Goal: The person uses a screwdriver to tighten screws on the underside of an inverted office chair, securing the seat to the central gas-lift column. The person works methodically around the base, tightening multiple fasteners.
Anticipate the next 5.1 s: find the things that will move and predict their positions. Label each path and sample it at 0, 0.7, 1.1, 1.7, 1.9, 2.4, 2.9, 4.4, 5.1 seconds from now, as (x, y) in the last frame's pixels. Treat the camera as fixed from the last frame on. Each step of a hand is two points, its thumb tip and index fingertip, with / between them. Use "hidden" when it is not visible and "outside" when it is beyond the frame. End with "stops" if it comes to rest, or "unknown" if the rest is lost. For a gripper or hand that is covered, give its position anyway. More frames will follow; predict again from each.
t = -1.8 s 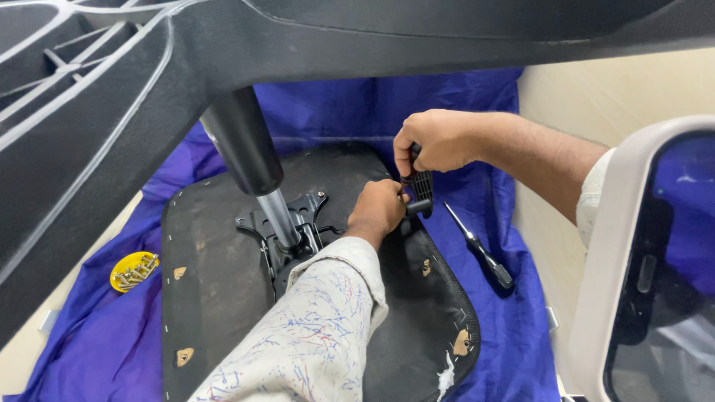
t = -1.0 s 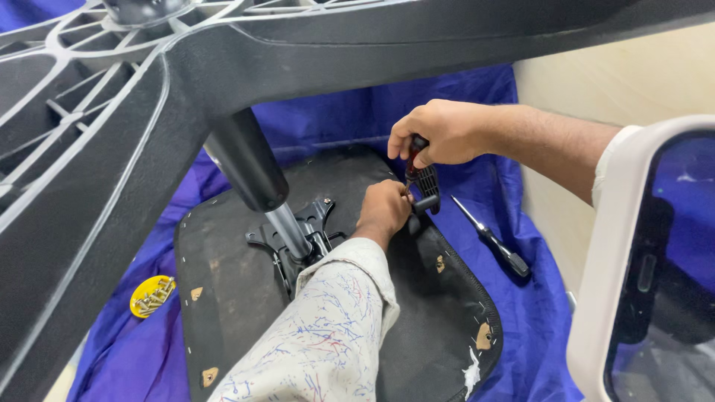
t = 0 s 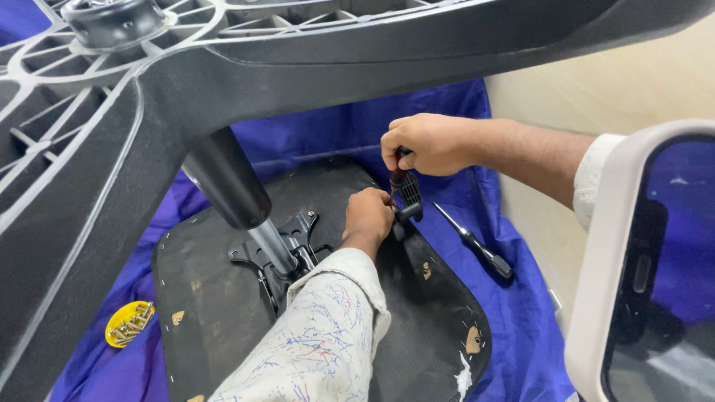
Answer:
right hand: (400, 171)/(392, 168) (397, 152)/(399, 152) (402, 159)/(398, 148) (392, 172)/(400, 151) (383, 164)/(389, 159) (396, 160)/(396, 168) (397, 167)/(416, 163) (416, 156)/(390, 159) (404, 151)/(406, 145)

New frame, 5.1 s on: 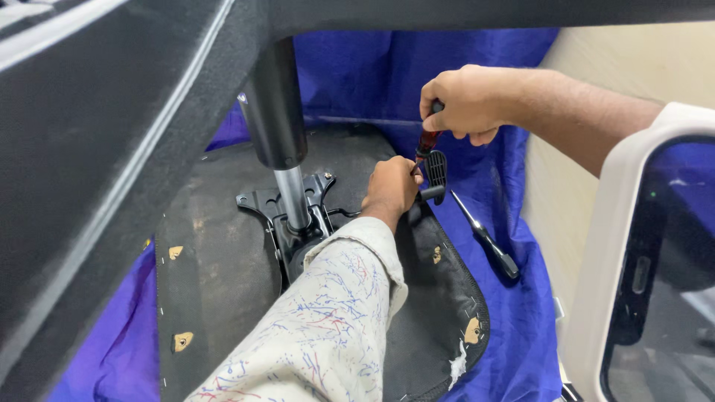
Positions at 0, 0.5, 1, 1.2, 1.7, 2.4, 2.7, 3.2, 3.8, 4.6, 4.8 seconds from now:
left hand: (417, 176)/(418, 179) (418, 179)/(420, 172) (411, 178)/(415, 178) (412, 182)/(416, 177) (416, 178)/(416, 180) (409, 184)/(414, 178) (408, 185)/(411, 180) (406, 184)/(406, 178) stops
right hand: (436, 125)/(438, 121) (436, 131)/(432, 131) (452, 131)/(426, 130) (431, 120)/(454, 123) (424, 143)/(416, 130) (438, 118)/(439, 121) (428, 133)/(423, 119) (419, 119)/(434, 113) (422, 120)/(427, 119) (427, 130)/(407, 117) (411, 122)/(422, 111)

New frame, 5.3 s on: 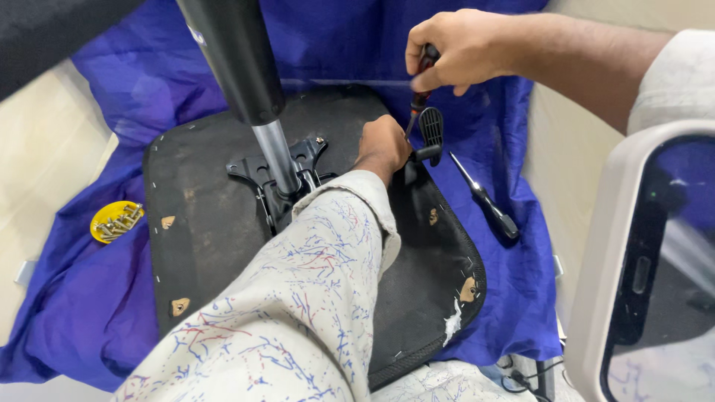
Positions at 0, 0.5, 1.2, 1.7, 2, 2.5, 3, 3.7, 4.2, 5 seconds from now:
right hand: (421, 85)/(421, 69) (433, 81)/(412, 69) (414, 70)/(424, 57) (406, 80)/(412, 79) (430, 76)/(427, 77) (406, 58)/(419, 52) (400, 68)/(403, 60) (411, 92)/(401, 79) (410, 84)/(406, 76) (417, 89)/(402, 72)

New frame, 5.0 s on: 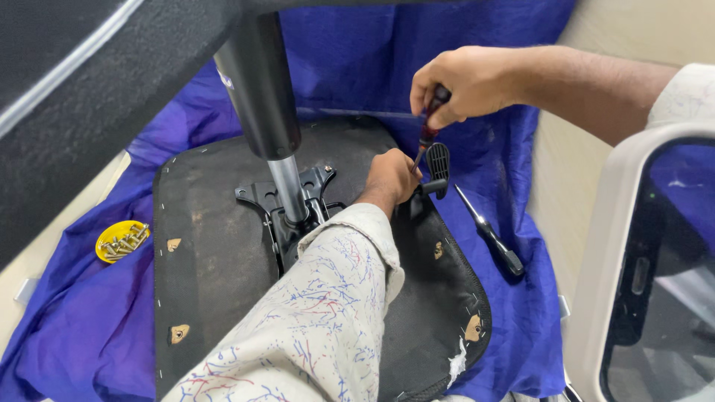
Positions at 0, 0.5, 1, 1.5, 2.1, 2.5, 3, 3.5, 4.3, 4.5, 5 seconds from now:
red and black screwdriver: (427, 137) (429, 138) (433, 138) (422, 140) (421, 140) (423, 139) (425, 142) (441, 149) (484, 194) (492, 228) outside
small metal screw: hidden hidden hidden hidden hidden hidden hidden hidden (432, 185) (432, 213) (381, 307)
left hand: (417, 179)/(417, 181) (418, 177)/(417, 178) (418, 179)/(415, 176) (414, 175)/(415, 179) (416, 178)/(417, 182) (416, 175)/(415, 178) (412, 174)/(411, 176) (411, 177)/(416, 175) (422, 185)/(417, 176) (419, 207)/(414, 201) (392, 361)/(385, 345)
right hand: (431, 128)/(417, 111) (442, 123)/(431, 116) (456, 123)/(437, 128) (429, 131)/(413, 121) (421, 134)/(413, 120) (430, 123)/(416, 114) (433, 128)/(415, 117) (450, 136)/(444, 135) (489, 245)/(495, 242) (502, 279)/(507, 273) outside

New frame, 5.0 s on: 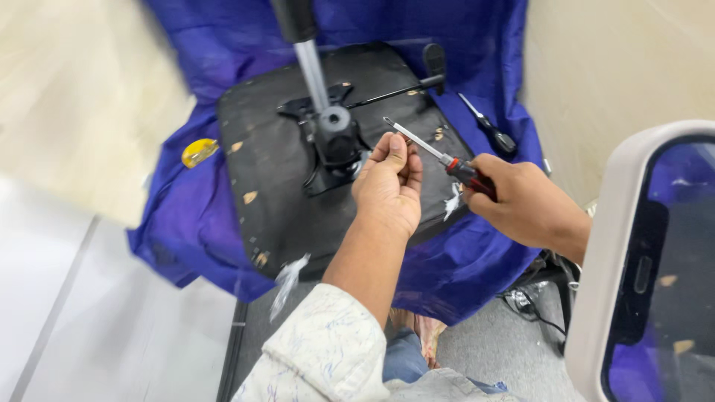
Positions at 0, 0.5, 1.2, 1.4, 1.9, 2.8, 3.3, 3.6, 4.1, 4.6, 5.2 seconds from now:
red and black screwdriver: (448, 162) (394, 198) (262, 160) (285, 167) (409, 193) (413, 188) (392, 181) (377, 178) (424, 151) (453, 175) (474, 133)
chair base with gas-lift column and tilt mechanism: (303, 39) (303, 39) (303, 39) (303, 39) (303, 39) (321, 34) (313, 14) (316, 12) (322, 17) (296, 24) (265, 32)
small metal screw: (389, 109) (336, 176) hidden hidden hidden hidden hidden hidden hidden hidden hidden
left hand: (397, 133)/(393, 133) (322, 181)/(315, 172) (205, 131)/(213, 138) (215, 152)/(204, 151) (291, 204)/(287, 189) outside outside outside outside unknown
right hand: (468, 186)/(487, 180) (409, 238)/(429, 234) (265, 188)/(279, 193) (287, 194)/(302, 201) (412, 219)/(426, 214) (421, 202)/(418, 200) (402, 193)/(398, 187) (395, 190)/(387, 179) (436, 164)/(429, 151) (465, 188)/(461, 177) (487, 148)/(480, 135)

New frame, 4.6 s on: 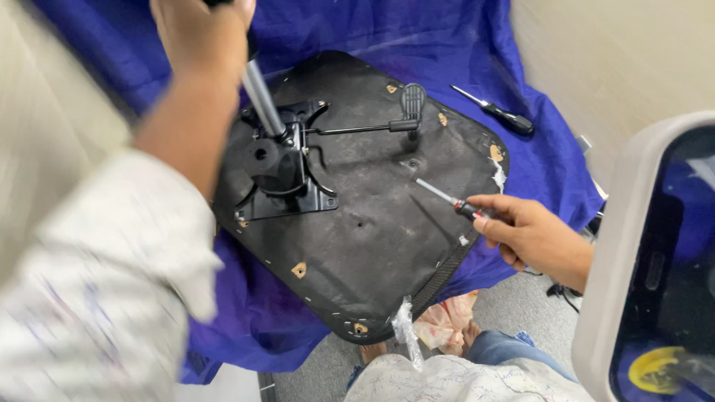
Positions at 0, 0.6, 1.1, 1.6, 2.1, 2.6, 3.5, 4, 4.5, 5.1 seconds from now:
red and black screwdriver: (459, 205) (472, 152) (410, 157) (478, 199) (452, 262) (444, 256) (396, 249) (387, 239) (395, 235) (389, 227)
black chair seat: (355, 186) (355, 186) (355, 186) (355, 186) (355, 186) (355, 186) (335, 213) (346, 209) (339, 206) (338, 204)
chair base with gas-lift column and tilt mechanism: (252, 79) (223, 95) (223, 112) (226, 117) (274, 109) (264, 103) (259, 111) (281, 108) (281, 100) (279, 103)
right hand: (476, 222)/(468, 204) (491, 168)/(480, 152) (440, 170)/(424, 156) (495, 231)/(485, 209) (456, 290)/(457, 272) (436, 289)/(440, 288) (399, 279)/(413, 275) (389, 271)/(403, 261) (404, 266)/(416, 252) (396, 255)/(411, 245)

